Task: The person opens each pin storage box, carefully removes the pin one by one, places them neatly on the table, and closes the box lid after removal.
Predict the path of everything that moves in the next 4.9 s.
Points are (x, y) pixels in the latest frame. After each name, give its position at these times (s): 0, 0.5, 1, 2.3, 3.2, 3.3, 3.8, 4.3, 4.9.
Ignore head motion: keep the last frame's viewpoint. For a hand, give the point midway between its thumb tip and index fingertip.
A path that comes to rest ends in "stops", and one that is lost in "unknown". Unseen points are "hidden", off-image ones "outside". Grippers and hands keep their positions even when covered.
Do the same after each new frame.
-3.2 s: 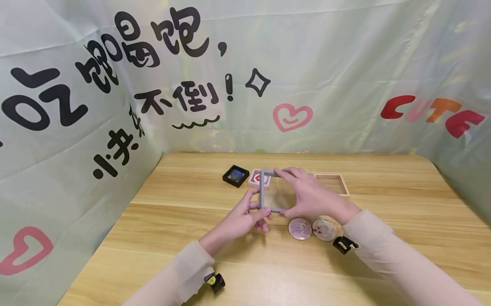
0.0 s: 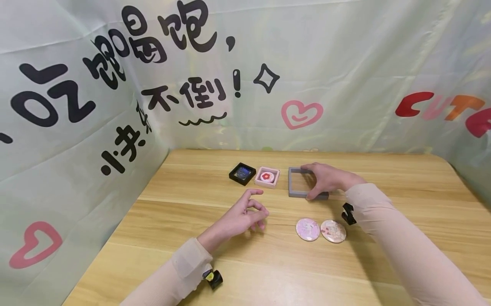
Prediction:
small pink frame box: (267, 176) (267, 176) (267, 176) (267, 177) (266, 182) (266, 183) (265, 187) stops
white pin with red flower: (267, 177) (267, 177) (267, 177) (267, 177) (266, 182) (266, 184) (265, 187) stops
left hand: (270, 202) (269, 201) (266, 195) (263, 182) (264, 186) (265, 186) (266, 190) stops
right hand: (308, 183) (312, 184) (315, 184) (276, 179) (276, 181) (276, 181) (276, 183) (276, 186) (273, 188)

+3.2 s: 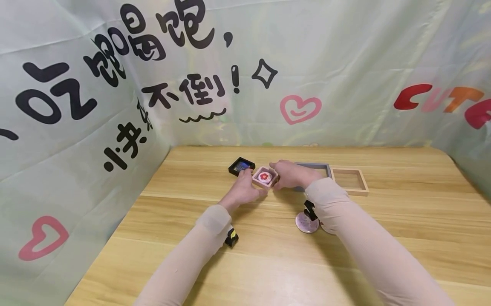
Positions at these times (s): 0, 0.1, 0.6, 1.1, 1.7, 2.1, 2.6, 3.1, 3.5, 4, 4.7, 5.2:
small pink frame box: (265, 177) (265, 178) (264, 182) (265, 183) (265, 184) (264, 184) (264, 184) (264, 185) (264, 187) (266, 192) stops
white pin with red flower: (265, 177) (265, 179) (264, 182) (265, 184) (265, 185) (265, 185) (264, 185) (264, 186) (265, 188) (265, 192) stops
left hand: (264, 181) (264, 181) (266, 184) (266, 186) (267, 188) (266, 188) (266, 187) (266, 188) stops
right hand: (275, 176) (275, 176) (275, 178) (275, 181) (272, 183) (268, 188) (269, 193) (270, 193) (271, 195) (272, 197) (269, 193) (272, 192)

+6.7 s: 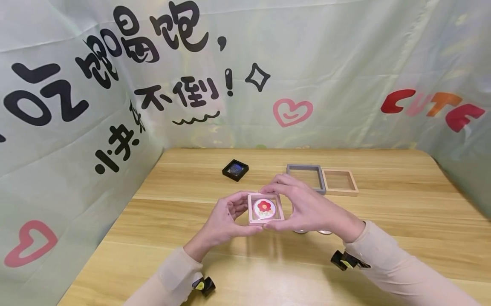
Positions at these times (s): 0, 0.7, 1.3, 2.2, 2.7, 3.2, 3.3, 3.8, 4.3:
right hand: (267, 212) (268, 210) (267, 204) (288, 184) (284, 187) (270, 204) (268, 207) (262, 210) (260, 210)

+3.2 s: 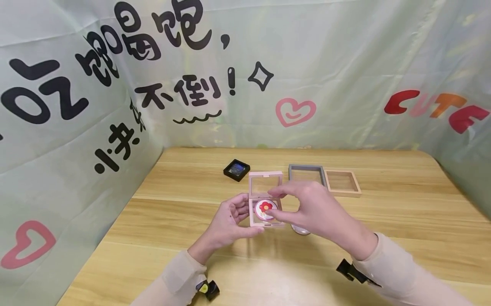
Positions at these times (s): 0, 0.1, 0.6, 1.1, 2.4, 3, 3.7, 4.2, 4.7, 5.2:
small pink frame box: (265, 201) (266, 201) (265, 201) (266, 201) (261, 197) (256, 193) (251, 189) stops
white pin with red flower: (266, 210) (267, 209) (266, 210) (265, 210) (274, 209) (283, 201) (287, 200) (282, 214) (280, 218) (280, 220)
left hand: (266, 214) (266, 214) (266, 215) (266, 214) (262, 212) (257, 209) stops
right hand: (274, 206) (272, 209) (266, 212) (264, 211) (272, 209) (282, 204) (286, 200) (281, 214) (279, 220) (279, 223)

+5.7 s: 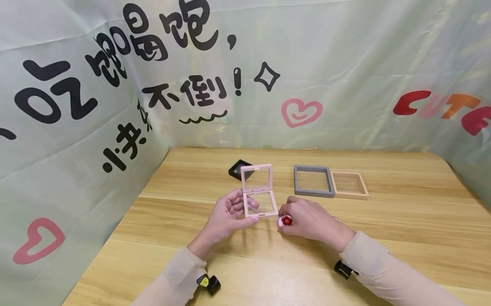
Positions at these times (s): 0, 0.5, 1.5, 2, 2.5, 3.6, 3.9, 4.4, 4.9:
small pink frame box: (259, 192) (259, 193) (267, 202) (266, 206) (263, 209) (262, 207) (263, 207) (264, 204) (267, 199)
left hand: (259, 208) (260, 209) (266, 218) (266, 216) (264, 215) (262, 210) (262, 210) (265, 207) (265, 204)
right hand: (284, 225) (284, 226) (280, 185) (283, 193) (278, 194) (275, 205) (275, 206) (277, 206) (278, 204)

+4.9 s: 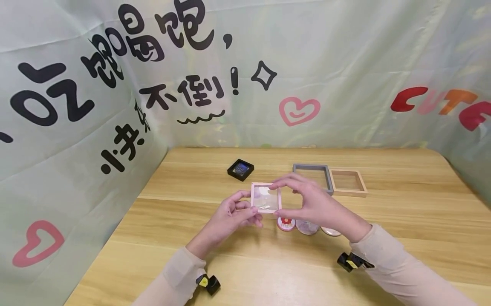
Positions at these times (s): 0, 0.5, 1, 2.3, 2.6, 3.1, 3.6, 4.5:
small pink frame box: (265, 198) (266, 197) (269, 195) (273, 192) (273, 191) (277, 185) (280, 181) (281, 181)
right hand: (276, 203) (272, 199) (273, 196) (278, 195) (280, 193) (283, 186) stops

